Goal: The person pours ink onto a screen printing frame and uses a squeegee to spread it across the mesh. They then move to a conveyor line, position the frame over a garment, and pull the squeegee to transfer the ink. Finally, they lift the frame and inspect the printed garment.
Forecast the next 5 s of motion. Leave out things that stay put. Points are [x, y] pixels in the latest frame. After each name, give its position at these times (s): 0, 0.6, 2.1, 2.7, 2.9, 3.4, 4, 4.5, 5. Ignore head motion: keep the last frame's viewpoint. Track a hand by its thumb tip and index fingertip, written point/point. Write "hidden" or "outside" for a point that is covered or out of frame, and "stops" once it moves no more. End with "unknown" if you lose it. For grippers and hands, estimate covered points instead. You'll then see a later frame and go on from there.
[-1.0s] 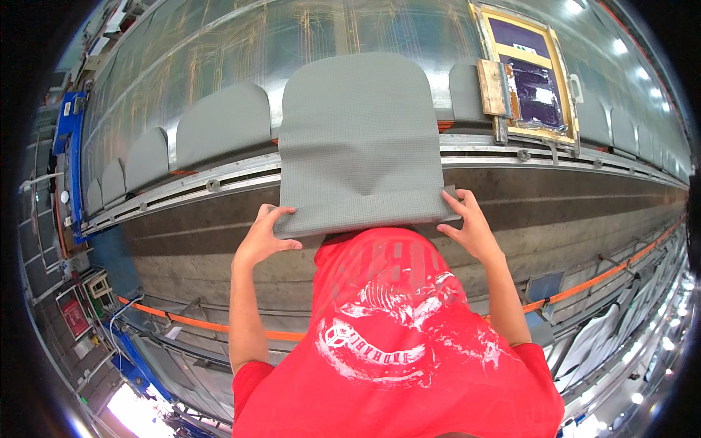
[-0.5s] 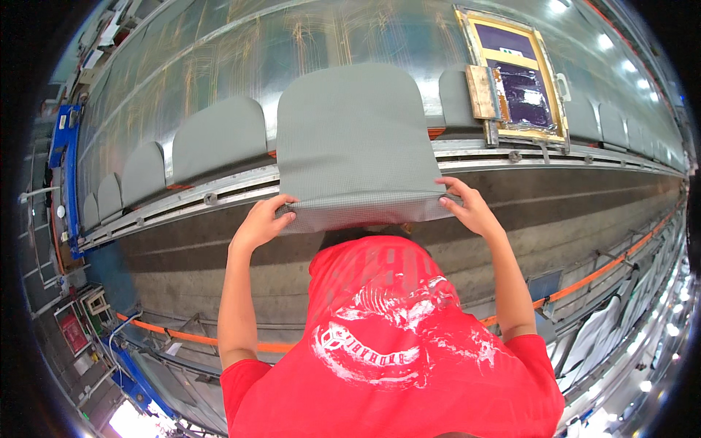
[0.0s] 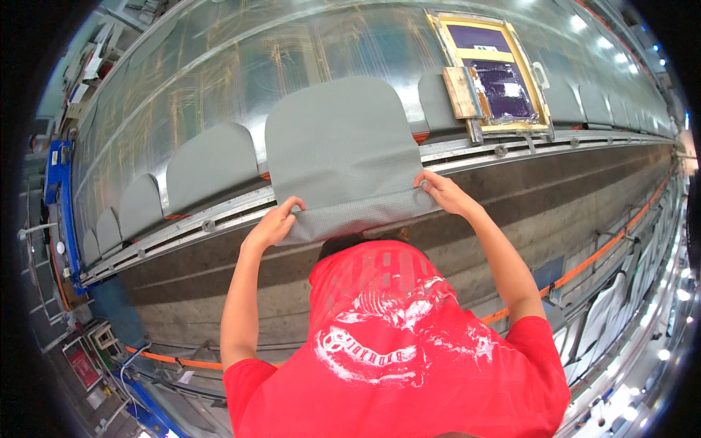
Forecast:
gray fabric seat cover: [345, 159] [332, 146] [334, 124] [333, 116] [339, 116] stops
left hand: [295, 224]/[299, 209] [294, 195]/[293, 190] [321, 183]/[317, 176] [317, 190]/[314, 178] [327, 184]/[321, 175] [327, 182]/[324, 175] [335, 166]/[333, 165] [429, 117]/[417, 117] [443, 111]/[435, 112]
right hand: [419, 190]/[417, 185] [408, 166]/[409, 159] [383, 161]/[385, 154] [394, 170]/[392, 157] [374, 173]/[373, 156] [410, 182]/[410, 179] [471, 199]/[468, 197] [532, 86]/[538, 84] [525, 61]/[523, 60]

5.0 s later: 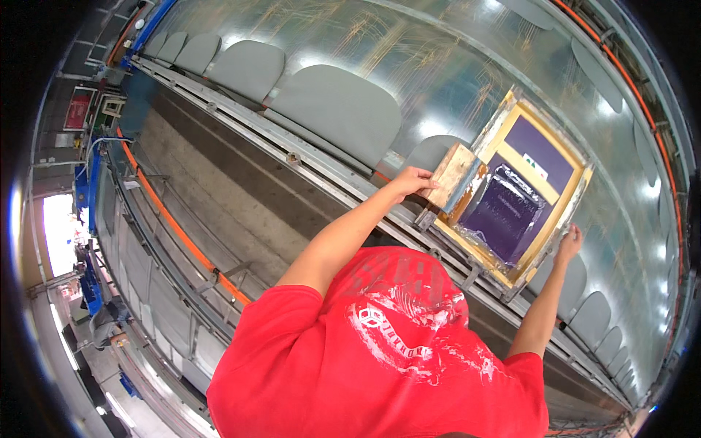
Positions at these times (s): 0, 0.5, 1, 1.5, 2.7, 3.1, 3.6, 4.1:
yellow and purple screen printing frame: [517, 192] [434, 119] [375, 90] [372, 93] [372, 86] [376, 95] [287, 52] [293, 57]
wooden-handled squeegee: [457, 180] [349, 105] [302, 86] [315, 79] [333, 119] [326, 120] [239, 78] [236, 87]
left hand: [438, 184]/[436, 180] [319, 123]/[331, 115] [291, 116]/[296, 102] [306, 103]/[309, 98] [325, 133]/[339, 127] [320, 135]/[337, 127] [241, 103]/[254, 89] [230, 106]/[244, 96]
right hand: [572, 224]/[573, 222] [510, 141]/[510, 138] [447, 110]/[449, 109] [444, 116]/[447, 115] [374, 147]/[387, 135] [451, 111]/[453, 111] [344, 58]/[348, 59] [344, 63]/[348, 64]

